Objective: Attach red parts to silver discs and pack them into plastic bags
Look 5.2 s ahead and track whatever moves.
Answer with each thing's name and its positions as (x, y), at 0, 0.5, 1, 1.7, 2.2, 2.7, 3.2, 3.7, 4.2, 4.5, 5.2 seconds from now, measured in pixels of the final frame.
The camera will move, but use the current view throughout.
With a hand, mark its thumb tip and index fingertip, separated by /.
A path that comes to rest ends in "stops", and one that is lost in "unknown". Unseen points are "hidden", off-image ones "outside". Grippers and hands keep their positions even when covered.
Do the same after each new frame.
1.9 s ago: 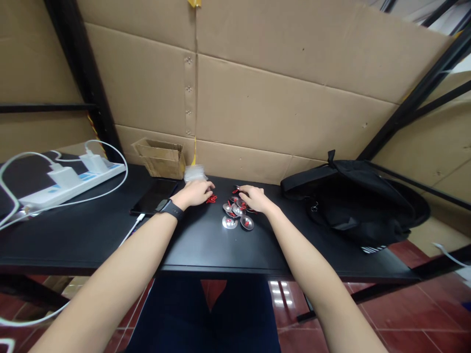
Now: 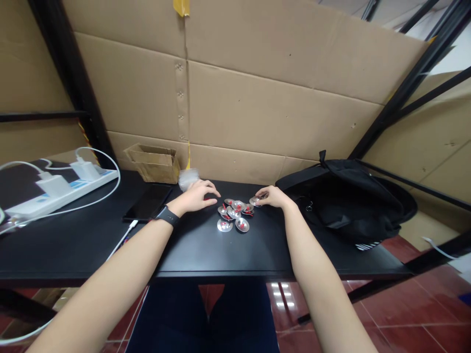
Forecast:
silver disc: (222, 210) (220, 205) (225, 197) (229, 188) (256, 200) (256, 200) hidden hidden hidden hidden hidden
silver disc: hidden hidden hidden hidden (238, 205) (238, 205) (239, 205) (234, 196) (225, 188) (225, 188) (254, 201)
small red plastic part: hidden hidden hidden (226, 187) (205, 200) hidden hidden hidden hidden hidden hidden
small red plastic part: hidden hidden hidden hidden hidden hidden hidden (233, 198) (227, 191) (224, 187) (212, 196)
left hand: (216, 201)/(219, 197) (220, 199)/(220, 201) (227, 196)/(228, 196) (227, 190)/(227, 190) (205, 198)/(204, 198) (212, 198)/(213, 198) (219, 200)/(220, 200) (231, 197)/(233, 198) (223, 186)/(225, 186) (223, 187)/(223, 188) (212, 192)/(210, 193)
right hand: (255, 205)/(255, 198) (247, 190)/(244, 190) (223, 208)/(225, 199) (230, 193)/(233, 182) (260, 203)/(260, 196) (255, 202)/(252, 195) (243, 206)/(237, 204) (237, 193)/(234, 193) (226, 195)/(223, 181) (223, 195)/(223, 182) (257, 207)/(253, 199)

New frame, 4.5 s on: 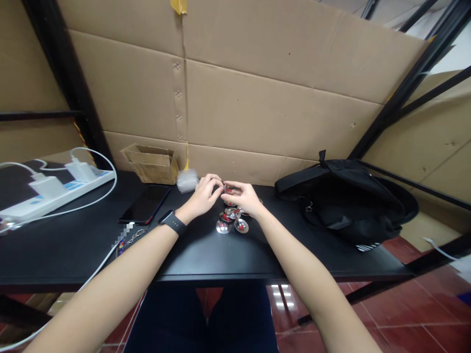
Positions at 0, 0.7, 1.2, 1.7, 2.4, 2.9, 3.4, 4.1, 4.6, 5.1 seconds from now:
silver disc: (224, 189) (254, 202) (255, 201) hidden hidden hidden hidden hidden hidden hidden
silver disc: hidden (230, 202) (230, 202) (230, 202) (229, 195) (227, 199) (257, 201) hidden hidden hidden
silver disc: hidden (233, 212) (233, 212) (233, 212) (233, 212) (233, 212) (233, 212) (233, 212) (232, 193) (225, 189)
small red plastic part: (223, 188) (211, 197) (209, 199) hidden hidden hidden hidden hidden hidden hidden
small red plastic part: hidden hidden hidden hidden (231, 198) (225, 200) (207, 202) hidden hidden hidden
small red plastic part: hidden hidden hidden hidden hidden hidden hidden hidden (233, 194) (223, 191)
left hand: (222, 188)/(222, 189) (211, 193)/(209, 194) (208, 192)/(206, 194) (204, 196)/(198, 200) (219, 192)/(221, 194) (224, 196)/(224, 198) (209, 201)/(206, 202) (214, 204)/(215, 199) (226, 198)/(229, 196) (222, 192)/(222, 192)
right hand: (222, 196)/(222, 183) (256, 208)/(252, 200) (258, 207)/(253, 199) (244, 198)/(241, 195) (232, 193)/(228, 194) (230, 195)/(228, 197) (258, 194)/(259, 199) (239, 206)/(236, 203) (233, 191)/(233, 186) (226, 190)/(227, 185)

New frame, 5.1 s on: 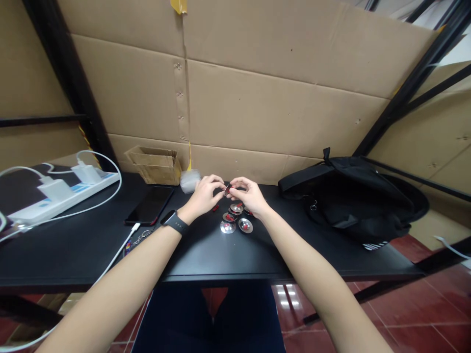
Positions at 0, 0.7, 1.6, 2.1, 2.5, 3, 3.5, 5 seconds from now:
silver disc: (229, 189) (235, 189) (261, 201) hidden hidden hidden hidden hidden
silver disc: hidden hidden (251, 209) (249, 208) (232, 195) (230, 193) (245, 189) hidden
silver disc: (236, 208) (236, 208) (236, 208) (236, 208) (236, 208) (236, 208) (236, 208) (232, 197)
small red plastic part: (227, 191) (219, 193) (213, 201) hidden hidden hidden hidden hidden
small red plastic part: hidden hidden hidden hidden (230, 196) (228, 194) (215, 201) hidden
left hand: (226, 192)/(226, 192) (214, 192)/(215, 193) (215, 207)/(218, 198) (212, 204)/(220, 196) (230, 198)/(228, 196) (228, 195)/(229, 194) (212, 201)/(214, 201) (229, 196)/(232, 196)
right hand: (230, 191)/(231, 185) (231, 196)/(231, 184) (261, 207)/(259, 200) (239, 207)/(239, 208) (231, 194)/(233, 195) (231, 190)/(232, 192) (242, 196)/(246, 188) (227, 205)/(226, 193)

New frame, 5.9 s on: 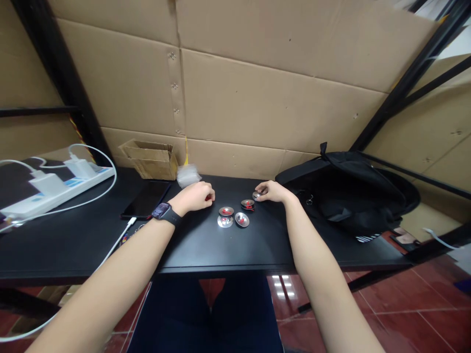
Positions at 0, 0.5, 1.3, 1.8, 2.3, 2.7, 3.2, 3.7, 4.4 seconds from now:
silver disc: (248, 203) (248, 203) (233, 197) (239, 192) (243, 188) (258, 195) hidden hidden hidden
silver disc: hidden hidden (244, 205) (244, 205) (244, 205) (244, 205) (244, 204) (233, 199) (258, 190)
small red plastic part: (248, 206) (248, 205) (234, 200) (234, 194) (217, 190) (210, 200) hidden hidden hidden
small red plastic part: hidden hidden (243, 206) (243, 206) (243, 206) (243, 206) (244, 205) (234, 200) (211, 199)
left hand: (210, 200)/(212, 203) (213, 199)/(216, 201) (231, 197)/(230, 199) (230, 194)/(235, 191) (217, 191)/(218, 189) (209, 200)/(211, 200) (212, 201)/(216, 197) (228, 197)/(231, 198) (211, 193)/(209, 195)
right hand: (258, 201)/(255, 192) (256, 206)/(247, 203) (233, 198)/(230, 197) (242, 193)/(241, 192) (246, 185)/(243, 184) (261, 191)/(258, 191) (253, 207)/(243, 200) (234, 199)/(232, 199) (260, 185)/(255, 188)

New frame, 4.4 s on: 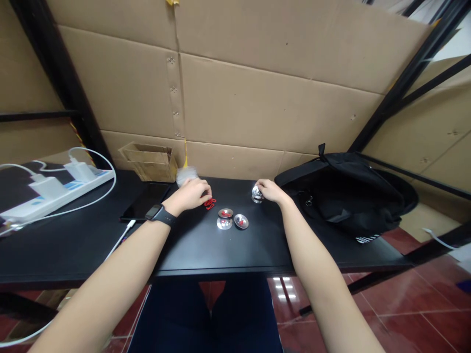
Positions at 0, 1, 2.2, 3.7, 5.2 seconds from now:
silver disc: (225, 213) (230, 195) (257, 196) hidden hidden
silver disc: (224, 223) (224, 223) (224, 222) (226, 190) (257, 196)
left hand: (210, 195)/(208, 197) (226, 195)/(227, 195) (220, 217)/(221, 214) (223, 193)/(224, 192) (241, 222)/(238, 224)
right hand: (259, 186)/(255, 190) (228, 206)/(224, 188) (257, 201)/(254, 198) (223, 199)/(219, 185) (255, 201)/(253, 189)

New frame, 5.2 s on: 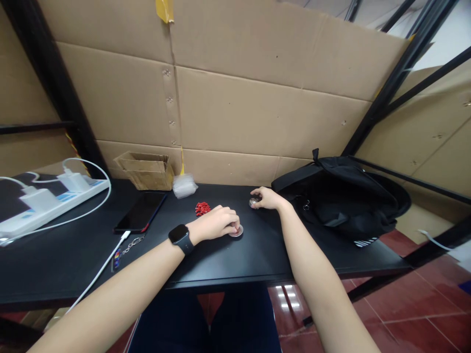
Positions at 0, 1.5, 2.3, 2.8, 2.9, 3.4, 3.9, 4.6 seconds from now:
silver disc: (236, 230) (254, 201) stops
left hand: (238, 229)/(235, 231) (211, 200)/(210, 200) (213, 204)/(213, 207) (214, 205)/(213, 207) (214, 205)/(213, 208) (211, 201)/(210, 206) (204, 217)/(195, 199) (202, 223)/(191, 205)
right hand: (253, 207)/(250, 195) (252, 209)/(251, 200) (255, 207)/(250, 196) (254, 211)/(249, 199) (253, 210)/(249, 200) (253, 209)/(247, 200) (256, 218)/(265, 207) (255, 223)/(264, 212)

